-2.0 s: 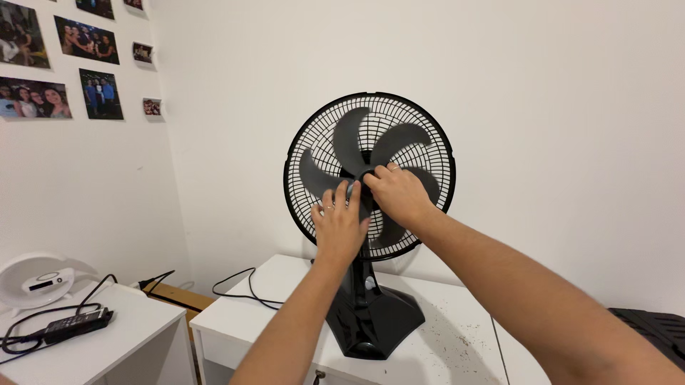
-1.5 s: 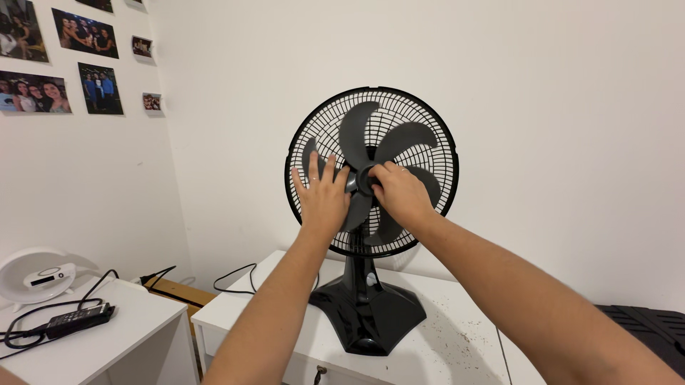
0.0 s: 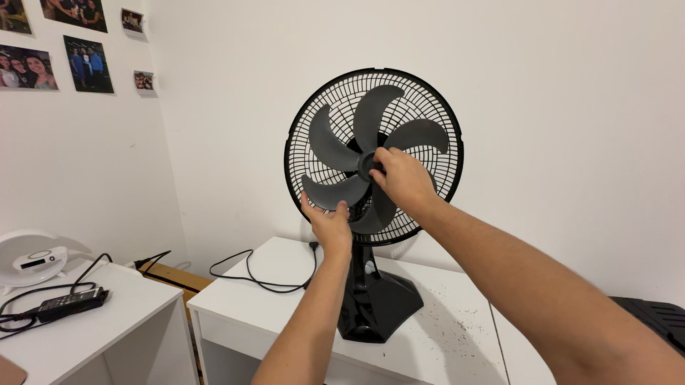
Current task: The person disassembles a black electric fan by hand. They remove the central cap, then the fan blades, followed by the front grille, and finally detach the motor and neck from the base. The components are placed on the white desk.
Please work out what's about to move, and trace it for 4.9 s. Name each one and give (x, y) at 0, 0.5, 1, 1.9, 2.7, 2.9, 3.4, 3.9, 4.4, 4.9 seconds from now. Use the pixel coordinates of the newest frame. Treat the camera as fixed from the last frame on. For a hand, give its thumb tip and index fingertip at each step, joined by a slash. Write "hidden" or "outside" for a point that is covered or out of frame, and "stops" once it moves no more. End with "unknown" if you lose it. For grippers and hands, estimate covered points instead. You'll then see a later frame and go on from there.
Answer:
gray six-blade fan propeller: (371, 164) (371, 164) (375, 164) (385, 165) (394, 162) stops
small black central cap: (374, 164) (373, 165) (377, 164) (390, 167) (400, 161) stops
left hand: (343, 205)/(302, 195) (326, 192)/(292, 166) (331, 194)/(294, 170) (346, 200)/(309, 175) (361, 171)/(345, 158) (362, 170)/(342, 157) (366, 169)/(347, 151) (368, 169)/(352, 151) (366, 172)/(349, 152) (360, 169)/(341, 151)
right hand: (372, 173)/(379, 162) (363, 162)/(384, 175) (368, 164)/(388, 179) (382, 168)/(395, 184) (395, 156)/(397, 176) (395, 157)/(397, 178) (396, 156)/(404, 182) (403, 155)/(397, 173) (401, 155)/(401, 176) (394, 171)/(403, 187)

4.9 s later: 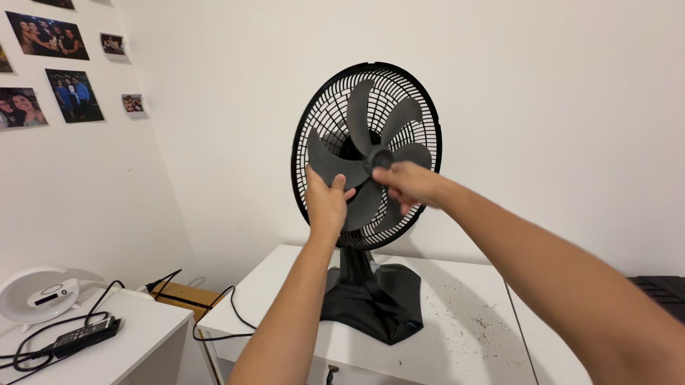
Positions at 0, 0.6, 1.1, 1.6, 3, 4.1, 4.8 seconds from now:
black electric desk fan: (363, 196) (350, 192) (347, 191) (347, 190) (353, 194) (348, 194) (344, 196)
gray six-blade fan propeller: (379, 161) (362, 163) (361, 163) (362, 163) (369, 164) (365, 164) (360, 162)
small black central cap: (383, 161) (368, 164) (366, 165) (367, 164) (376, 164) (371, 164) (365, 163)
left hand: (340, 174)/(320, 158) (318, 179)/(307, 160) (316, 171)/(305, 152) (321, 143)/(314, 131) (333, 165)/(325, 149) (326, 175)/(318, 156) (322, 175)/(315, 158)
right hand: (377, 172)/(389, 187) (375, 177)/(373, 162) (369, 174)/(372, 163) (368, 173)/(374, 168) (370, 167)/(389, 170) (362, 168)/(374, 164) (362, 178)/(380, 170)

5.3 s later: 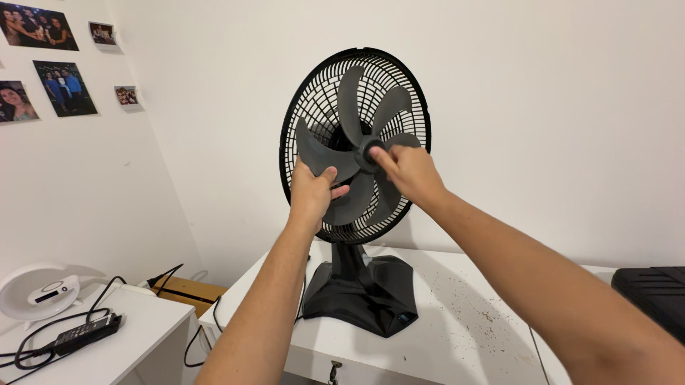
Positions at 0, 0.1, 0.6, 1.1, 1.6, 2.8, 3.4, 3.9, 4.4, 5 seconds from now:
small black central cap: (376, 153) (376, 153) (379, 153) (379, 154) (379, 154) (422, 193) (482, 256) (483, 267) stops
left hand: (332, 167)/(324, 149) (333, 167)/(325, 147) (335, 167)/(326, 147) (335, 167)/(327, 148) (335, 168)/(326, 149) (380, 208)/(372, 199) (485, 264)/(478, 250) (481, 274)/(477, 265) (483, 281)/(476, 273) (483, 274)/(474, 266)
right hand: (376, 157)/(391, 172) (373, 171)/(390, 153) (379, 159)/(392, 152) (375, 165)/(392, 156) (378, 162)/(384, 152) (434, 191)/(419, 192) (490, 262)/(487, 248) (491, 272)/(487, 264) (491, 273)/(486, 267) (500, 278)/(497, 266)

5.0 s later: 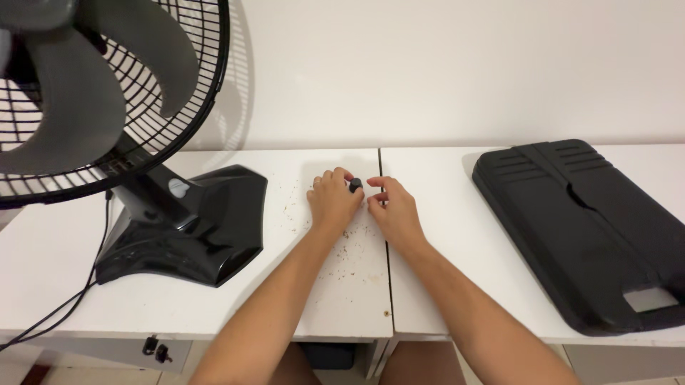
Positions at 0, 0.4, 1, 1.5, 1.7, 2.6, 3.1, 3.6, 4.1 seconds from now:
black electric desk fan: (91, 134) (91, 134) (63, 83) (71, 87) (77, 82) (98, 93) (109, 98) (105, 94) (113, 96)
gray six-blade fan propeller: (53, 43) (53, 43) outside outside outside outside outside outside (98, 4)
small black central cap: (355, 185) (364, 202) stops
right hand: (372, 199)/(370, 183) (362, 203)/(360, 188) (20, 32)/outside outside outside outside outside (41, 34)/outside (58, 6)/outside

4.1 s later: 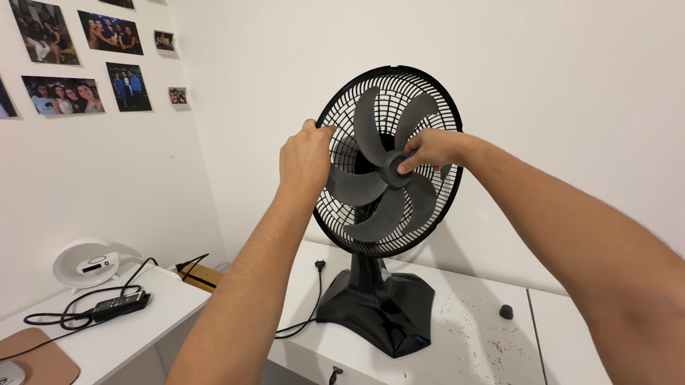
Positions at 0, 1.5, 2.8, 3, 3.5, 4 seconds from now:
gray six-blade fan propeller: (397, 169) (512, 233) (551, 311) (556, 311) (543, 309) (551, 327)
small black central cap: (506, 312) (506, 312) (507, 299) (511, 297) (482, 287) hidden
left hand: (316, 146)/(331, 128) (338, 133)/(345, 118) (501, 298)/(495, 292) (511, 301)/(503, 292) (481, 289)/(476, 284) (497, 243)/(492, 230)
right hand: (402, 173)/(407, 162) (515, 236)/(528, 228) (548, 310)/(570, 314) (552, 311)/(570, 317) (542, 308)/(558, 312) (503, 231)/(486, 239)

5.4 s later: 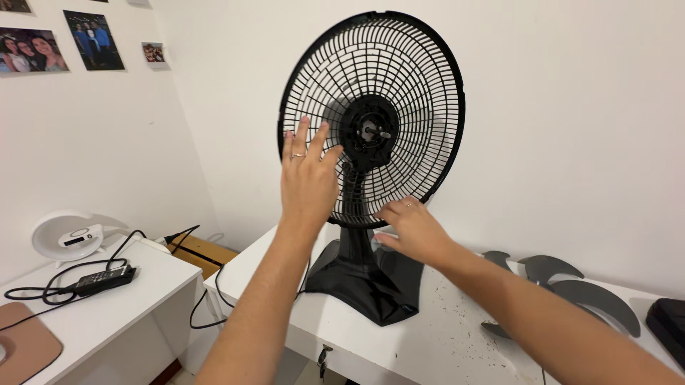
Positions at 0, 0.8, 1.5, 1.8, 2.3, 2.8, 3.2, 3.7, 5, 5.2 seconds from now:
black electric desk fan: (366, 167) (366, 186) (377, 191) (383, 184) (381, 184) (384, 183) (384, 182) (383, 180) stops
left hand: (327, 166)/(339, 149) (305, 181)/(318, 170) (324, 192)/(331, 178) (314, 207)/(252, 183) (409, 250)/(396, 215) (379, 252)/(390, 231) (377, 253)/(390, 230) (282, 160)/(235, 137) (326, 136)/(329, 98) (350, 143)/(336, 101)
right hand: (378, 238)/(380, 218) (382, 258)/(371, 241) (393, 267)/(381, 249) (396, 194)/(402, 189) (388, 184)/(397, 171) (391, 179)/(401, 171) (391, 181)/(401, 170) (381, 184)/(373, 157) (369, 151)/(389, 101) (373, 152)/(390, 101)

